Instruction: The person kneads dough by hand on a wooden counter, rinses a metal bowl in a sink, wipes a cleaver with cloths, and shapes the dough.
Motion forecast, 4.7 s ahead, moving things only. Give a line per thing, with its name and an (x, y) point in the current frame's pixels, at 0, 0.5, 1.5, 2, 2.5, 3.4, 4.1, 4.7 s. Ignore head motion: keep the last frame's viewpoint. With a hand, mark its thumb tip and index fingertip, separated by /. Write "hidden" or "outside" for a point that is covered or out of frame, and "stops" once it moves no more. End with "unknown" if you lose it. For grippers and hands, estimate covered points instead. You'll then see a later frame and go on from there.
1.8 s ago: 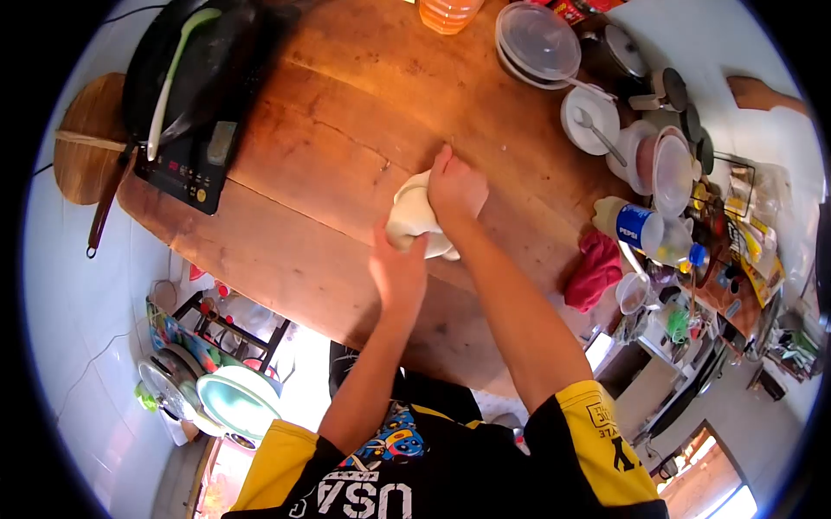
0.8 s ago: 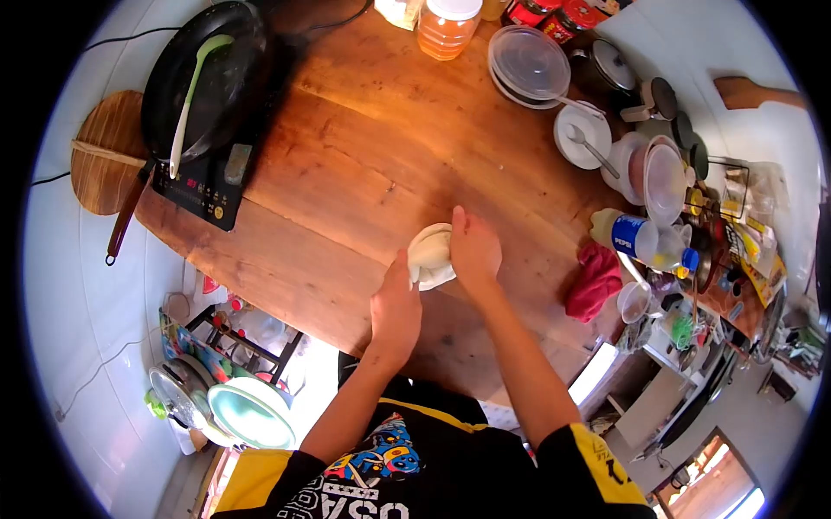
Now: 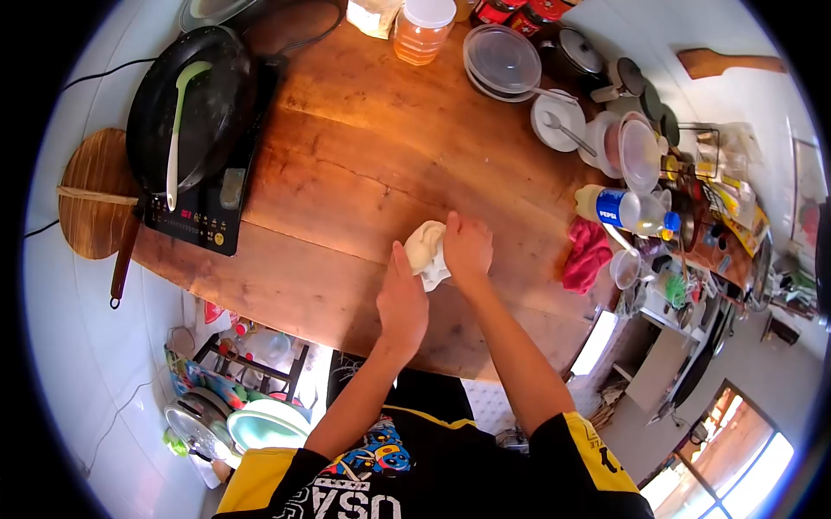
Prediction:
white dough ball: (428, 253) (413, 250) (418, 256) (412, 250) (412, 256) (412, 266) (425, 268) (434, 273)
left hand: (420, 273)/(402, 243) (420, 269)/(401, 249) (420, 267)/(404, 252) (424, 268)/(396, 247) (429, 283)/(411, 254) (416, 283)/(396, 260) (432, 286)/(413, 257) (426, 282)/(415, 253)
right hand: (450, 209)/(449, 220) (408, 189)/(415, 202) (415, 190)/(419, 201) (410, 206)/(418, 209) (425, 217)/(426, 229) (396, 228)/(409, 228) (415, 230)/(426, 232) (421, 218)/(429, 230)

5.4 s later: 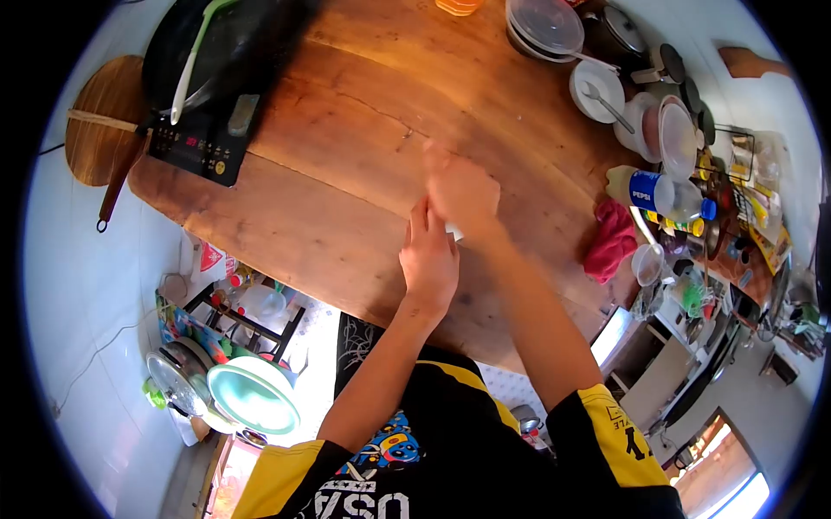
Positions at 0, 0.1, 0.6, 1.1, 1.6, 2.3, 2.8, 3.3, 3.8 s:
white dough ball: (453, 228) (441, 225) (435, 210) (427, 221) (438, 229) (436, 219) (425, 198) (443, 200) hidden
left hand: (443, 236)/(433, 203) (442, 237)/(428, 201) (426, 228)/(406, 194) (419, 251)/(406, 207) (414, 258)/(405, 235) (426, 252)/(411, 224) (425, 214)/(412, 197) (443, 222)/(419, 198) (441, 242)/(424, 208)
right hand: (451, 153)/(449, 183) (437, 166)/(448, 192) (450, 140)/(448, 163) (439, 187)/(440, 198) (461, 204)/(455, 200) (465, 191)/(463, 191) (444, 148)/(445, 160) (431, 151)/(437, 164) (454, 176)/(456, 187)

